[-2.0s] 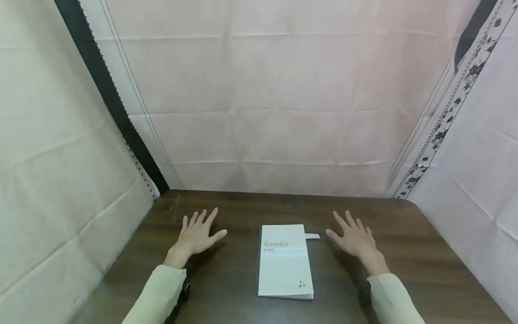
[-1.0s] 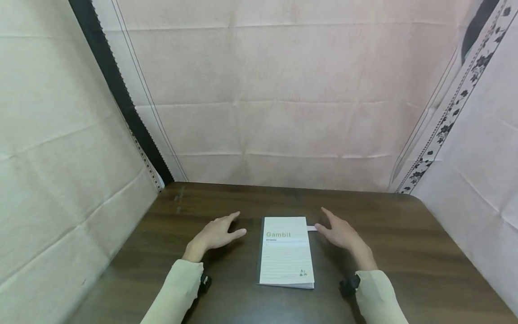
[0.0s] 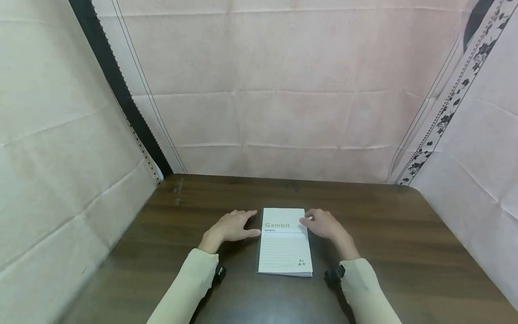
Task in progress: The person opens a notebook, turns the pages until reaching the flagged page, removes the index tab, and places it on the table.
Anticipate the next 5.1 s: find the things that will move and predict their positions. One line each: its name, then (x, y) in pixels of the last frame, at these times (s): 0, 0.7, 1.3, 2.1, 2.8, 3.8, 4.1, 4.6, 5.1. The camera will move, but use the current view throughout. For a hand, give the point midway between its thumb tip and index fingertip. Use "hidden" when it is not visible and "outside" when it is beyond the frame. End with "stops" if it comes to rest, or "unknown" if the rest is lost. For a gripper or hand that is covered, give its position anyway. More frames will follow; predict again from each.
white Gambit notebook: (285, 241) (285, 240) (286, 240) (287, 239) (288, 237) (283, 237) (278, 237) (270, 236) (265, 237)
left hand: (257, 221) (263, 237) (265, 239) (267, 238) (268, 235) (264, 195) (256, 194) (237, 197) (229, 201)
right hand: (302, 219) (303, 231) (302, 230) (302, 222) (300, 214) (270, 213) (267, 218) (281, 215) (299, 214)

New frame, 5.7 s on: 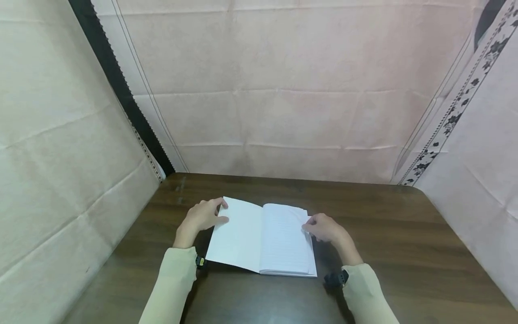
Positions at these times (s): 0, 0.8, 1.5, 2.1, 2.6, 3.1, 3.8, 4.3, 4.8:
left hand: (227, 213) (224, 228) (227, 231) (228, 230) (229, 230) (230, 233) (229, 206) (228, 211) (224, 211)
right hand: (303, 227) (300, 233) (296, 224) (295, 213) (290, 209) (275, 212) (257, 241) (271, 234) (290, 231)

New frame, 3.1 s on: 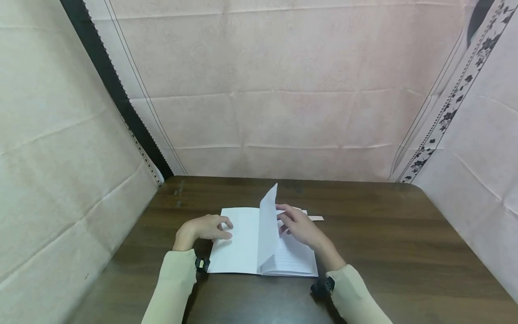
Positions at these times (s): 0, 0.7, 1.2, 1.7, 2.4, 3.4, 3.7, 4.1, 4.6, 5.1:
left hand: (230, 234) (228, 208) (227, 212) (224, 212) (225, 219) (226, 220) (226, 220) (225, 220) (228, 226) (229, 231)
right hand: (275, 212) (257, 242) (272, 235) (290, 231) (304, 231) (301, 235) (296, 229) (292, 219) (283, 216) (270, 222)

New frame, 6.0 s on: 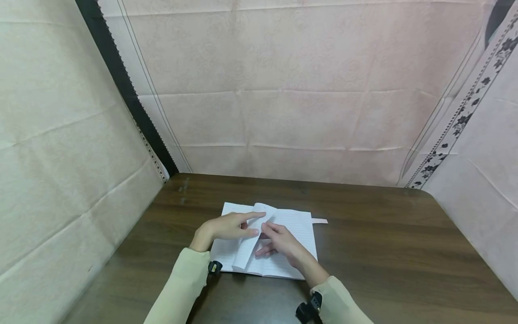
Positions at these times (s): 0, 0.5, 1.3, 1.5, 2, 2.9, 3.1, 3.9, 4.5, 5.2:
left hand: (260, 224) (251, 216) (234, 206) (235, 208) (235, 226) unknown
right hand: (256, 227) (258, 238) (303, 231) (306, 232) (308, 236) (307, 236) (306, 234) (296, 216) (280, 218) (268, 224)

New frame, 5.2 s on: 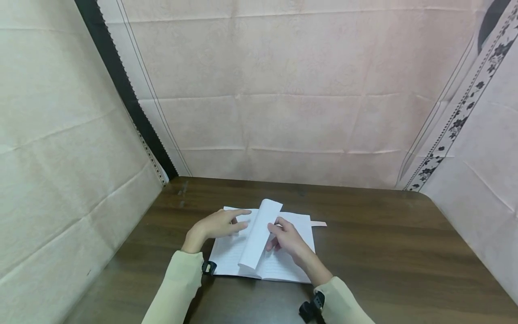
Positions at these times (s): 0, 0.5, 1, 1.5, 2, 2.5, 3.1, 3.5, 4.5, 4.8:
left hand: (247, 220) (255, 217) (244, 207) (231, 221) (231, 219) (232, 228) (230, 235) stops
right hand: (267, 227) (262, 219) (262, 225) (267, 231) (295, 230) (304, 235) (306, 238) (307, 237) (304, 228) (302, 229)

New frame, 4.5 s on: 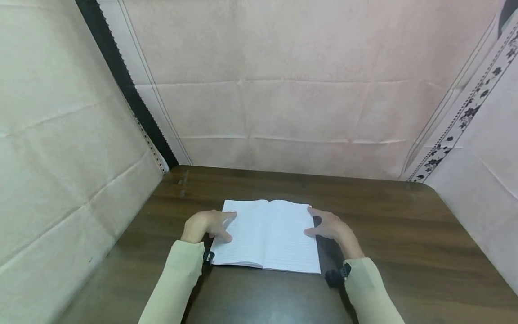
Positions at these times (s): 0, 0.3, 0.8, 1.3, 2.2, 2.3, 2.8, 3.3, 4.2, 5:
left hand: (232, 227) (233, 228) (234, 229) (234, 227) (257, 207) (261, 207) (265, 208) (259, 203) (242, 217) (241, 225)
right hand: (305, 219) (303, 221) (299, 223) (302, 210) (273, 210) (270, 209) (264, 209) (255, 226) (314, 221) (304, 224)

